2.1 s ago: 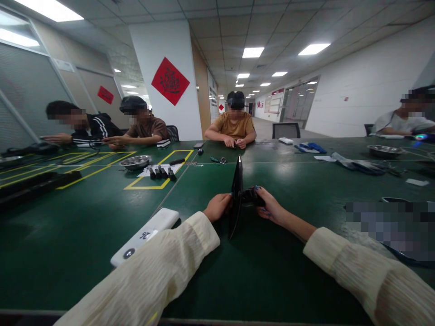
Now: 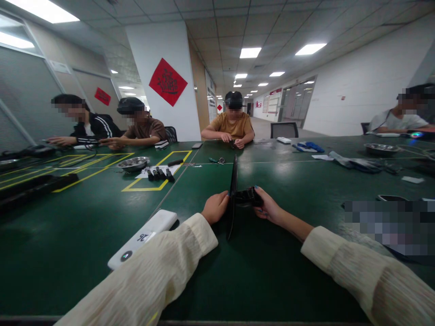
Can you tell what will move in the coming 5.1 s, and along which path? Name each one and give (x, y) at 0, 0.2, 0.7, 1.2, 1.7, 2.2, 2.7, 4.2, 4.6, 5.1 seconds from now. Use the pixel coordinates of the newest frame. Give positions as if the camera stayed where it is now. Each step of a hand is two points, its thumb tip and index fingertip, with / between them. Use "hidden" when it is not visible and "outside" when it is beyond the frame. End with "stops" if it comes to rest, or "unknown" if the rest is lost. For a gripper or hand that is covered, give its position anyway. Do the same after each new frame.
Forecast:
glossy black flat panel: (232, 197) (232, 197) (232, 196) (241, 203) (244, 211) (244, 207) (253, 202) (312, 183) (322, 182) (326, 183)
small black mounting block: (250, 197) (250, 196) (255, 192) (260, 188) (250, 193) (248, 189) (255, 184) (315, 168) (324, 168) (327, 169)
left hand: (230, 195)/(231, 203) (230, 195)/(231, 204) (233, 200)/(235, 196) (219, 187)/(220, 190) (217, 182)/(218, 185) (224, 188)/(221, 173) (222, 189)/(222, 172) (242, 214)/(246, 213) stops

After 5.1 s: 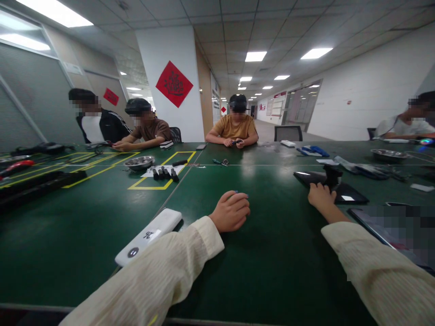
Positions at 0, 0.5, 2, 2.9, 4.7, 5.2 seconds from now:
small black mounting block: (332, 174) (332, 172) (330, 165) (219, 200) stops
left hand: (246, 214)/(248, 214) (245, 211)/(254, 201) (250, 220)/(267, 217) (253, 219)/(255, 218) stops
right hand: (314, 190)/(310, 187) (311, 183)/(320, 180) (334, 171)/(334, 164) (245, 209)/(236, 199) unknown

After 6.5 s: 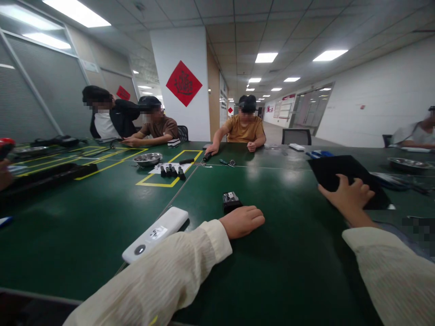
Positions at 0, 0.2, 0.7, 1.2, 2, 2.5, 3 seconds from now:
glossy black flat panel: (347, 181) (311, 177) (276, 205) (274, 218) stops
left hand: (259, 224)/(261, 226) (260, 225)/(261, 227) (263, 224)/(260, 226) (268, 229)/(265, 226) (269, 228)/(263, 224) (268, 227)/(263, 224) (265, 223)/(264, 223)
right hand: (322, 182)/(340, 175) (291, 184)/(305, 173) (258, 207)/(271, 202) (285, 184)/(286, 185) (330, 193)/(335, 186) (334, 194)/(337, 197) (302, 188)/(295, 189)

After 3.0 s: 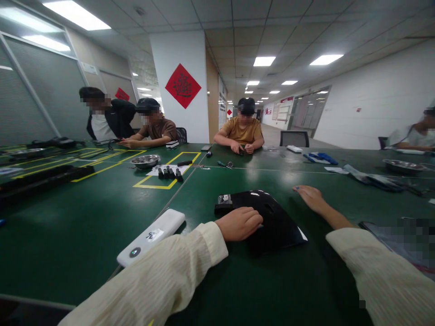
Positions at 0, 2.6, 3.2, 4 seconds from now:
small black mounting block: (224, 204) (255, 197) (270, 192) (270, 193)
left hand: (261, 226)/(260, 225) (255, 225)/(267, 217) (250, 214)/(260, 199) (251, 214)/(259, 199)
right hand: (299, 190)/(291, 191) (258, 195)/(256, 191) (278, 186)/(280, 172) (274, 188)/(270, 170)

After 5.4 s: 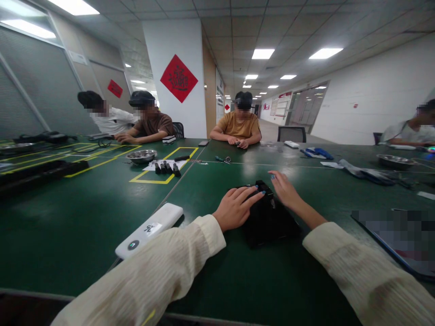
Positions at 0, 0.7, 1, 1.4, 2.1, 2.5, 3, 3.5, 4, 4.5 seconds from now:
glossy black flat panel: (268, 216) (268, 216) (268, 216) (265, 214) (266, 215) (265, 215) (264, 214) (262, 215) (264, 209) (253, 193)
left hand: (249, 209)/(263, 195) (252, 211)/(262, 198) (250, 204)/(252, 205) (242, 196)/(244, 206) (228, 183)/(231, 195) (227, 182)/(229, 193) (228, 183)/(230, 193) (229, 183)/(231, 194) (217, 180)/(222, 185) (224, 181)/(223, 185)

